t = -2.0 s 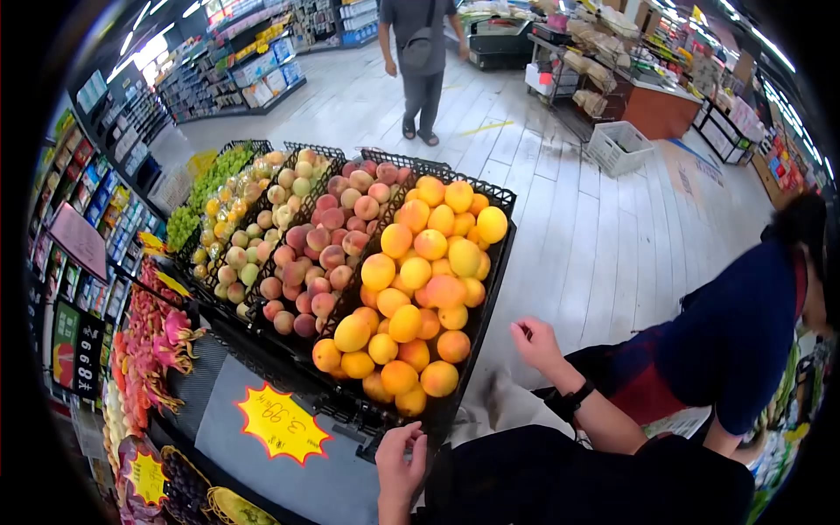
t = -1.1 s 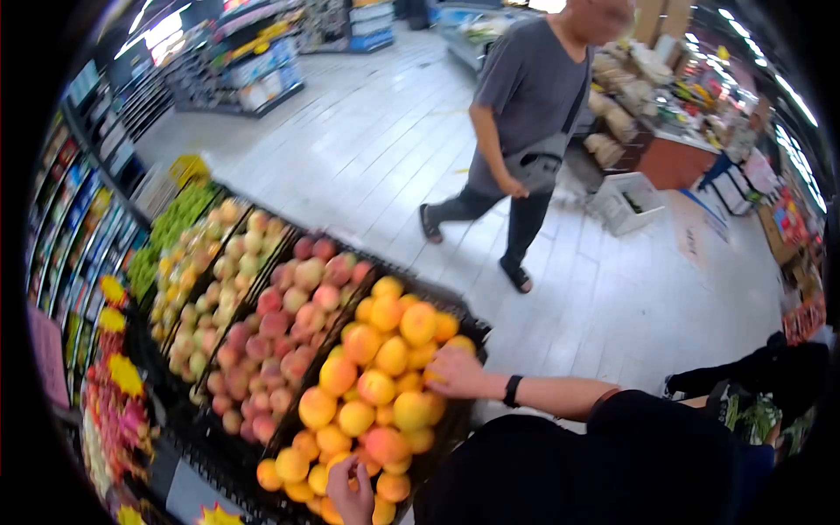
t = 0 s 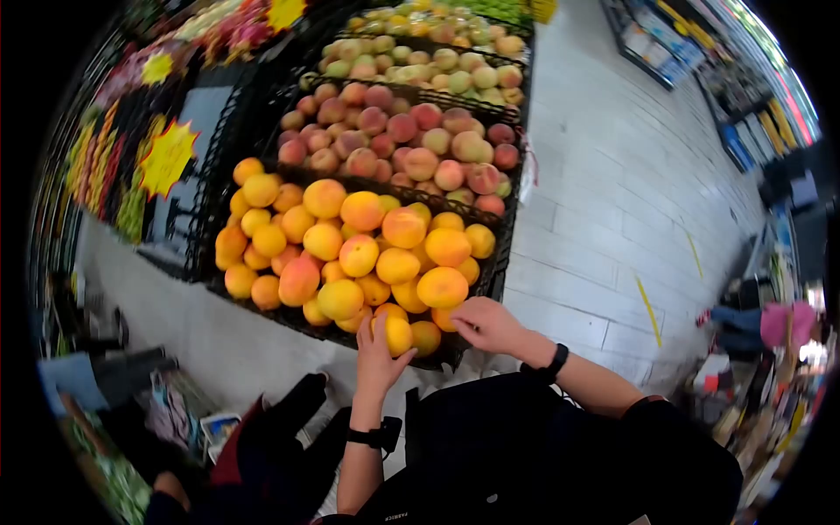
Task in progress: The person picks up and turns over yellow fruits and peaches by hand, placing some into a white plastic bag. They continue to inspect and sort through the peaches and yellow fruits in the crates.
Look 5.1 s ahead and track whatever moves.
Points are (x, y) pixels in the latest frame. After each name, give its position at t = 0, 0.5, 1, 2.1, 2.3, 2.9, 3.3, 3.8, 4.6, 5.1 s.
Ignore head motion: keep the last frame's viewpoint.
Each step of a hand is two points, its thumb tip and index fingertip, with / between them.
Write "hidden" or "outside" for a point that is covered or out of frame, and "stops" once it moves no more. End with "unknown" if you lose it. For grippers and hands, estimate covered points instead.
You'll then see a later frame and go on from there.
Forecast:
yellow-orange round fruit: (394, 335) (396, 335) (395, 330) (423, 300) (423, 308) (428, 372) (434, 337) (435, 306) stops
large yellow fruit: (442, 286) (442, 286) (442, 286) (434, 244) (414, 263) (380, 317) (375, 315) (384, 302) stops
left hand: (412, 352)/(383, 311) (423, 337)/(373, 337) (409, 332)/(367, 322) (431, 295)/(398, 303) (436, 298)/(396, 301) (444, 353)/(404, 378) (458, 323)/(410, 340) (451, 294)/(409, 310) stops
right hand: (456, 326)/(453, 320) (534, 262)/(529, 259) (495, 289)/(481, 284) (448, 259)/(411, 235) (422, 278)/(386, 255) (401, 336)/(362, 323) (399, 331)/(358, 312) (442, 273)/(422, 264) (467, 262)/(433, 255) (462, 260)/(428, 249)

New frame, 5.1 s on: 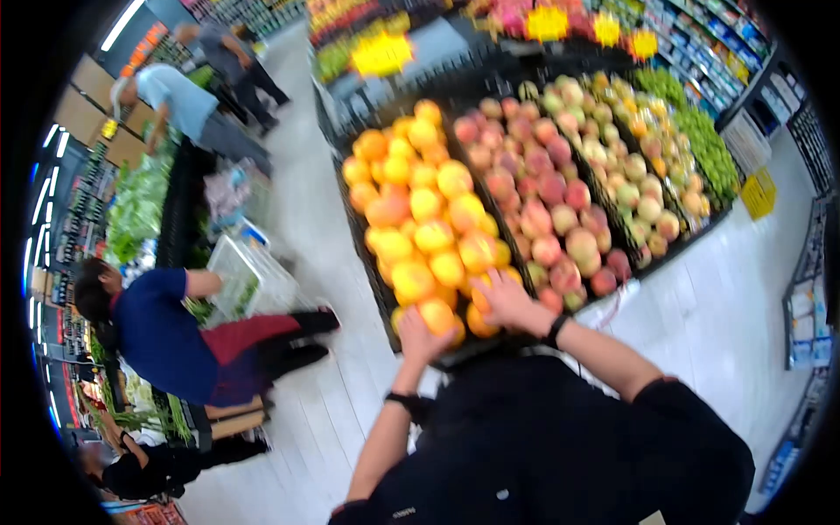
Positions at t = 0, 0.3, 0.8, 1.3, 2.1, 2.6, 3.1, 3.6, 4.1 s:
yellow-orange round fruit: (434, 316) (433, 317) (449, 316) (459, 304) stops
large yellow fruit: (412, 280) (412, 280) (412, 280) (412, 280) (424, 310) stops
left hand: (455, 329)/(419, 307) (453, 328)/(415, 302) (465, 332)/(435, 298) (470, 319)/(442, 290) (435, 330)/(423, 287) (440, 326)/(420, 286) stops
right hand: (487, 314)/(474, 282) (481, 320)/(479, 279) (487, 306)/(495, 267) (496, 319)/(490, 278) (491, 323)/(480, 284) stops

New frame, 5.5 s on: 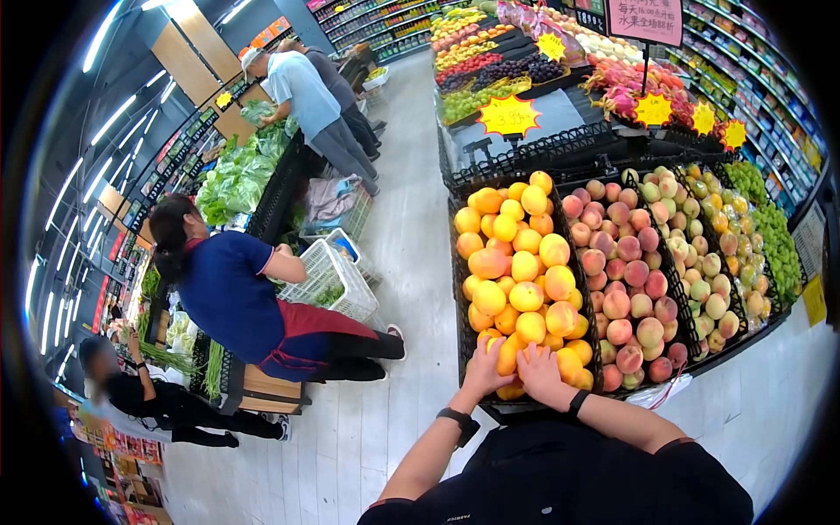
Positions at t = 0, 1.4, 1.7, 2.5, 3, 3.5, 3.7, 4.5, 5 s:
yellow-orange round fruit: (533, 362) (519, 375) (505, 366) (544, 360) stops
large yellow fruit: (501, 356) (501, 325) stops
left hand: (513, 376)/(503, 338) (515, 344)/(492, 308) (509, 342)/(490, 310) (516, 385)/(519, 356) (516, 389)/(515, 361) (524, 380)/(520, 353) (525, 381)/(523, 360) (528, 360)/(513, 325) (528, 360)/(517, 327)
right hand: (524, 382)/(522, 354) (527, 392)/(511, 361) (515, 383)/(492, 370) (536, 380)/(542, 340) (533, 384)/(543, 346) (550, 334)/(562, 298) (553, 339)/(568, 300) (556, 355)/(571, 319) (535, 353)/(560, 325)

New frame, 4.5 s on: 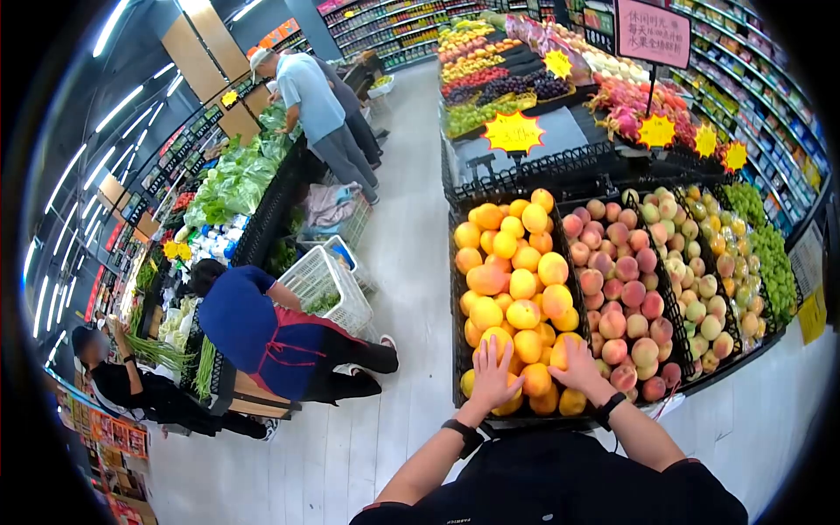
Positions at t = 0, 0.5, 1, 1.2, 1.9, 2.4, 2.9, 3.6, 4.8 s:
left hand: (523, 377)/(510, 342) (523, 377)/(513, 344) (522, 377)/(516, 348) (520, 376)/(516, 348) (521, 376)/(517, 349) (520, 375)/(516, 350) (520, 376)/(516, 352) (520, 406)/(497, 385) (636, 394)/(628, 366)
right hand: (551, 372)/(568, 338) (531, 371)/(556, 344) (533, 367)/(555, 347) (530, 366)/(548, 349) (525, 371)/(540, 353) (524, 370)/(542, 352) (523, 371)/(542, 351) (634, 393)/(646, 370) (678, 391)/(684, 373)

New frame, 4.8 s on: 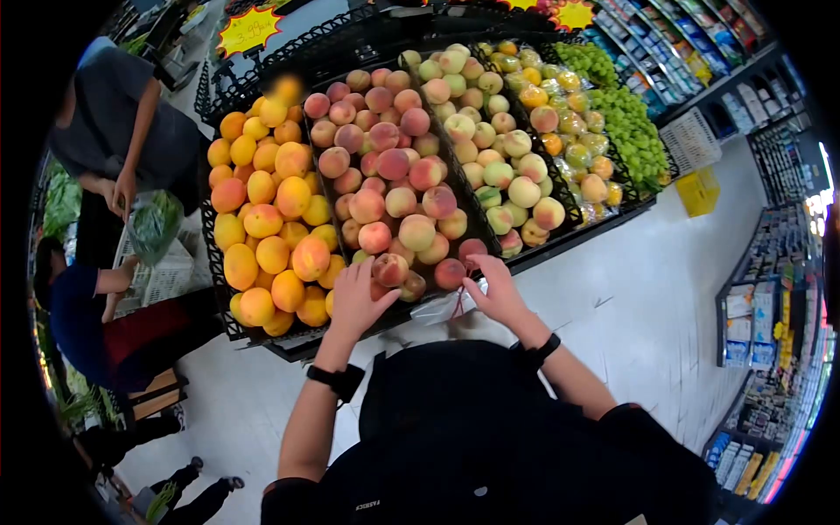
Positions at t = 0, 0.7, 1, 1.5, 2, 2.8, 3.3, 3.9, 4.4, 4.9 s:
yellow-green peach with red patch: (390, 270) (410, 266) (388, 270) stops
pale yellow-pink peach: (417, 232) (417, 232) (417, 232) (417, 231) (414, 233) (431, 271) stops
red and yellow peach: (438, 202) (438, 202) (438, 202) (438, 202) (438, 202) (438, 202) (439, 207) (460, 244) stops
small pale peach: (400, 202) (400, 202) (400, 202) (400, 202) (400, 202) (400, 202) (400, 202) (400, 202) (402, 208) (418, 231)
left hand: (397, 292)/(375, 259) (431, 280)/(393, 241) (405, 277)/(370, 248) (399, 283)/(371, 246) (400, 283)/(373, 250) (402, 284)/(377, 250) (401, 285)/(371, 249) (415, 204)/(395, 181) (414, 222)/(397, 189) (426, 249)/(417, 204)
right hand: (467, 282)/(469, 258) (447, 261)/(437, 246) (433, 253)/(429, 241) (432, 240)/(431, 223) (419, 250)/(411, 214) (430, 259)/(428, 218) (438, 228)/(442, 188) (460, 263)/(465, 236) (456, 241)/(465, 214) (430, 192)/(426, 160)

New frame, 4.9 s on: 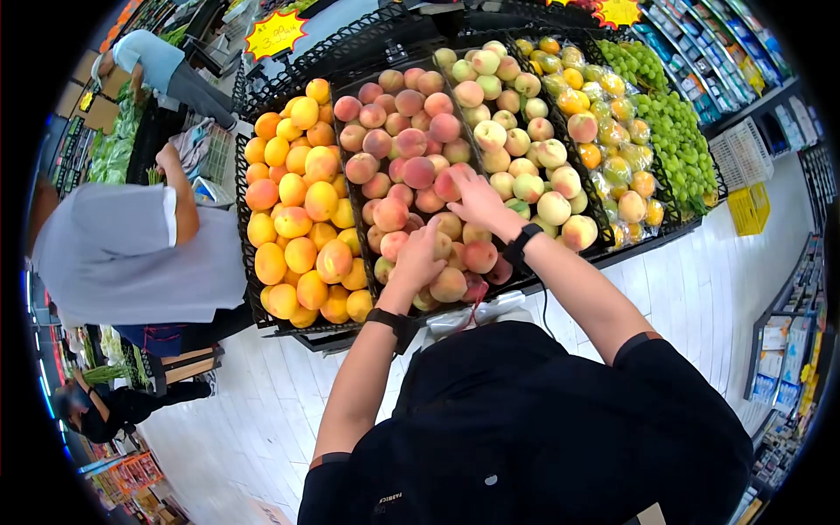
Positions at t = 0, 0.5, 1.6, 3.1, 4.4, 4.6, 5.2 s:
bright red peach with yellow patch: (450, 184) (456, 208) (459, 177) (442, 173) stops
pink-orange peach: (390, 214) (388, 214) (426, 211) stops
dark red peach: (419, 172) (419, 172) (416, 172) (387, 214) stops
dusky pink peach: (362, 168) (362, 168) (362, 168) (360, 167) (380, 179) stops
left hand: (443, 263)/(437, 218) (393, 233)/(376, 199) (428, 179)/(399, 161) (374, 186)/(351, 159) (390, 191)/(369, 164) (392, 191)/(367, 165) (382, 281)/(372, 269)
right hand: (452, 205)/(449, 172) (455, 225)/(450, 195) (448, 207)/(450, 172) (471, 234)/(477, 205) (495, 249)/(503, 217) (495, 251)/(503, 218) (472, 213)/(473, 183)

